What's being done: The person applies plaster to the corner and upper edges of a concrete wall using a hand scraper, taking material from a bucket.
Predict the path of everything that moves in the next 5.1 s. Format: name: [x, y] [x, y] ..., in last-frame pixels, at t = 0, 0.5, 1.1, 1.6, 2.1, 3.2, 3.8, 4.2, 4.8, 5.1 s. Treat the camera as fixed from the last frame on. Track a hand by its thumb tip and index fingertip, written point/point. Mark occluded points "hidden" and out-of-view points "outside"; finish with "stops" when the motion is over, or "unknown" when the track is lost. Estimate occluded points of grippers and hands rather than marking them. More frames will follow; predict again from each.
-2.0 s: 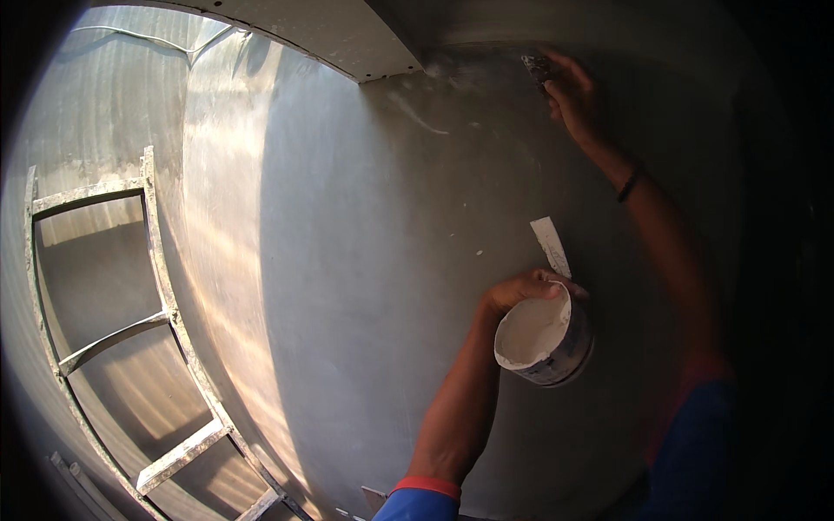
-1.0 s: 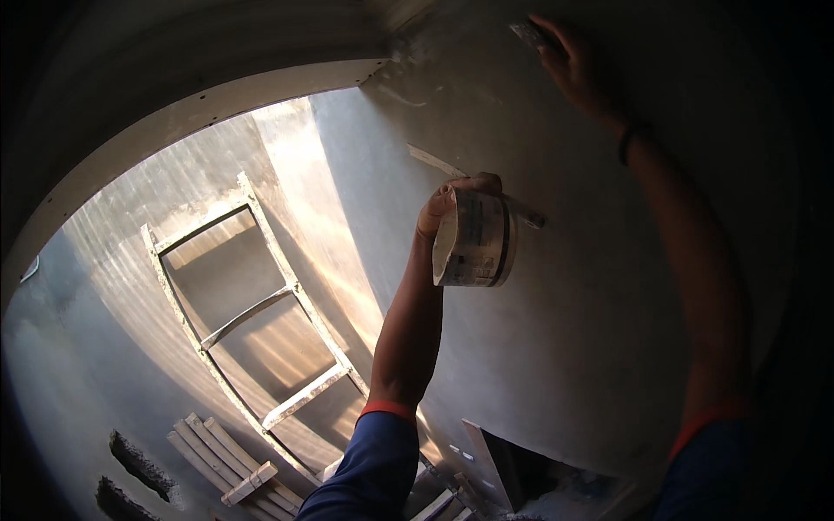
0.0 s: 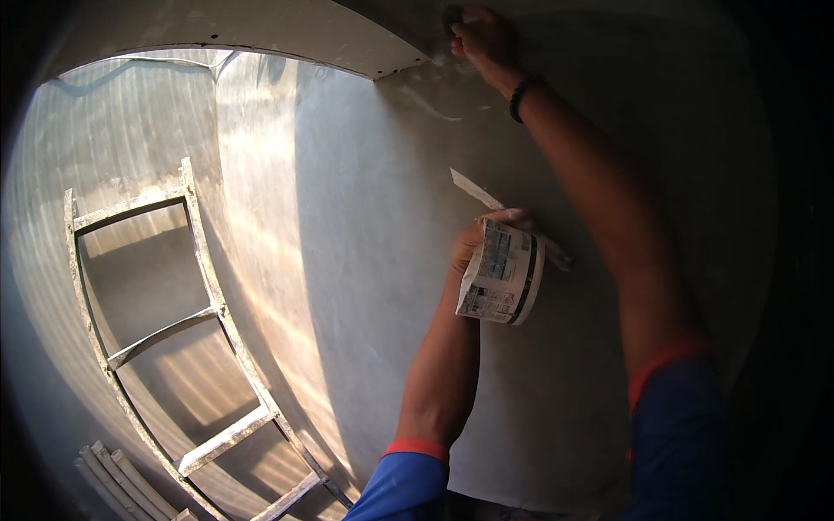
small dark hand scraper: [452, 21] [440, 32] [444, 30] [439, 26] [443, 22] [441, 32] [454, 26] [443, 12] [439, 45] [422, 41]
right hand: [452, 17]/[454, 14] [444, 22]/[439, 16] [456, 15]/[453, 11] [445, 18]/[445, 13] [447, 8]/[448, 11] [443, 10]/[447, 13] [456, 7]/[458, 0] [445, 8]/outside [450, 28]/[449, 27] [434, 32]/[432, 31]

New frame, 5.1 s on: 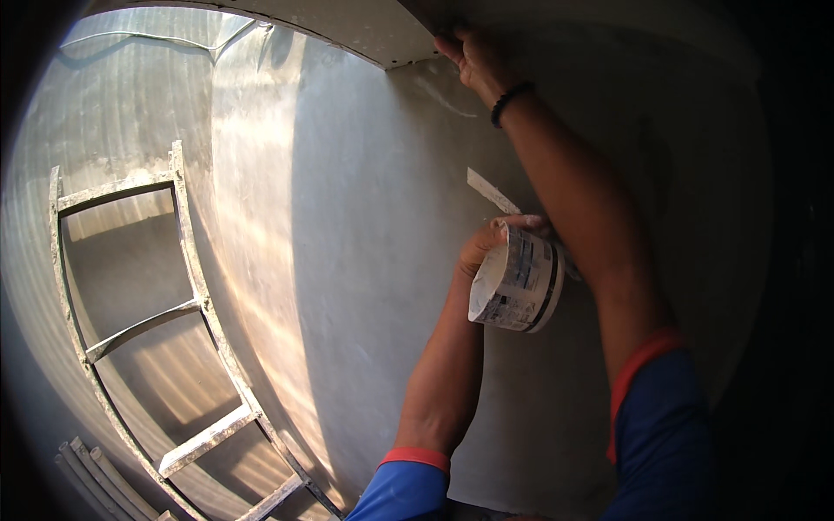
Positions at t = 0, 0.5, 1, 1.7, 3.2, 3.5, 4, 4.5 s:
small plaster bucket: [516, 280] [516, 279] [514, 279] [521, 279] [527, 277] [529, 278] [531, 276] [535, 276]
small dark hand scraper: [442, 34] [455, 31] [449, 32] [511, 7] [480, 7] [467, 13] outside outside
left hand: [508, 227]/[535, 218] [507, 227]/[537, 218] [508, 226]/[533, 219] [511, 230]/[538, 219] [518, 228]/[546, 218] [520, 228]/[549, 217] [522, 224]/[554, 214] [527, 225]/[557, 213]
right hand: [456, 26]/[452, 26] [464, 23]/[460, 22] [458, 24]/[451, 25] [505, 1]/[510, 4] [491, 2]/outside [480, 5]/outside outside outside

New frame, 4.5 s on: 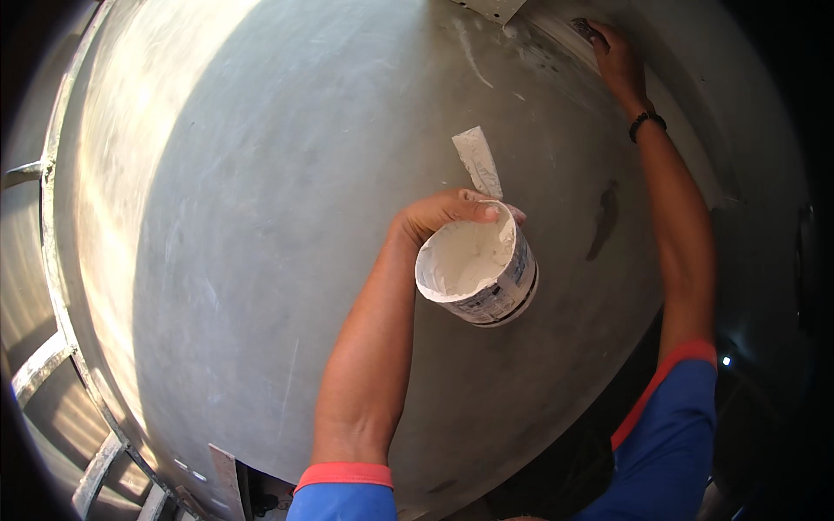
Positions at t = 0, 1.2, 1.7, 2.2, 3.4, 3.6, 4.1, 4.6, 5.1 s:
small dark hand scraper: [586, 30] [575, 32] [584, 40] [548, 18] [541, 17] [537, 16] [563, 34] [540, 19] [544, 22]
right hand: [590, 33]/[585, 16] [586, 34]/[575, 22] [590, 42]/[584, 26] [564, 26]/[556, 11] [556, 27]/[555, 15] [557, 17]/[551, 10] [569, 39]/[561, 22] [553, 26]/[549, 14] [559, 21]/[555, 14]

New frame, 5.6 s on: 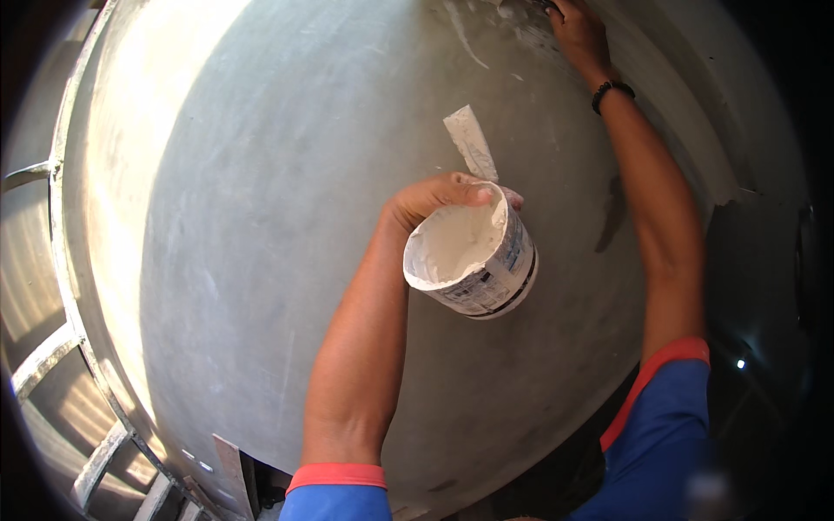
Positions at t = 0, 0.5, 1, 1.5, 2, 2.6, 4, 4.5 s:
small plaster bucket: [470, 251] [467, 254] [471, 254] [469, 254] [468, 253] [471, 255] [462, 335] [458, 389]
long plaster-coated putty knife: [472, 146] [471, 147] [473, 146] [472, 146] [472, 146] [478, 148] [524, 230] [532, 306]
small dark hand scraper: [546, 5] [567, 19] [585, 32] [545, 1] [588, 33] [585, 23] [538, 336] [568, 405]
left hand: [492, 194]/[508, 203] [493, 195]/[511, 201] [492, 195]/[511, 200] [493, 195]/[509, 202] [493, 198]/[507, 201] [491, 198]/[505, 201] [515, 288]/[495, 299] [521, 359]/[490, 363]
right hand: [555, 8]/outside outside [594, 36]/[586, 20] [557, 4]/outside [597, 37]/[592, 23] [591, 28]/[589, 17] [572, 331]/[565, 321] [585, 409]/[574, 392]

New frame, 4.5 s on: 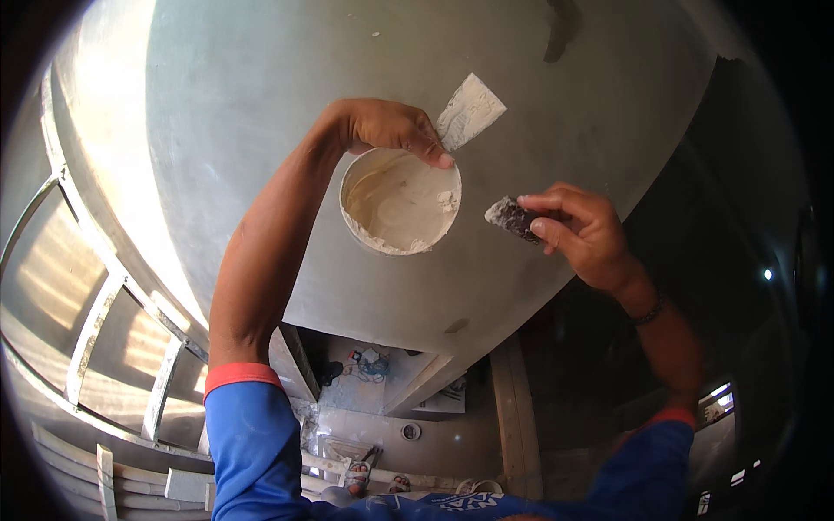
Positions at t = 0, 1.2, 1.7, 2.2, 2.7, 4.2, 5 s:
small plaster bucket: [400, 199] [394, 184] [383, 55] [386, 61] [389, 64] stops
long plaster-coated putty knife: [467, 115] [440, 87] outside outside outside outside outside
small dark hand scraper: [513, 218] [538, 274] [530, 114] outside hidden hidden hidden
left hand: [456, 166]/[437, 175] [440, 146]/[439, 157] outside/[412, 9] [383, 5]/[420, 13] [388, 10]/[425, 18] stops
right hand: [535, 225]/[519, 203] [554, 282]/[550, 268] [547, 133]/[545, 113] outside unknown

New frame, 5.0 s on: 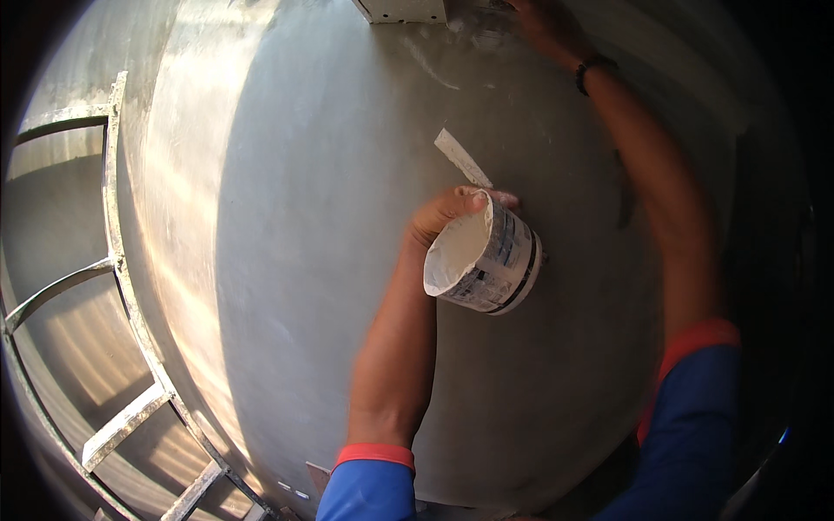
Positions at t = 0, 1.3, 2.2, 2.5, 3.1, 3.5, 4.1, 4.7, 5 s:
small plaster bucket: [482, 255] [473, 256] [464, 252] [456, 255] [474, 254] stops
small dark hand scraper: [500, 4] [454, 14] hidden hidden hidden hidden [476, 20] [441, 23] [444, 19]
left hand: [479, 197]/[506, 202] [493, 193]/[494, 200] [472, 192]/[493, 198] [455, 199]/[484, 202] [494, 196]/[500, 203] [469, 201]/[491, 198] [490, 196]/[504, 204] [468, 196]/[496, 201] [473, 194]/[498, 201]
right hand: [517, 10]/[514, 2] [463, 10]/[470, 16] [462, 6]/[452, 4] [436, 5]/outside [455, 20]/[446, 21] [443, 11]/[433, 11] [488, 20]/[481, 20] [452, 19]/[449, 17] [452, 14]/[454, 12]

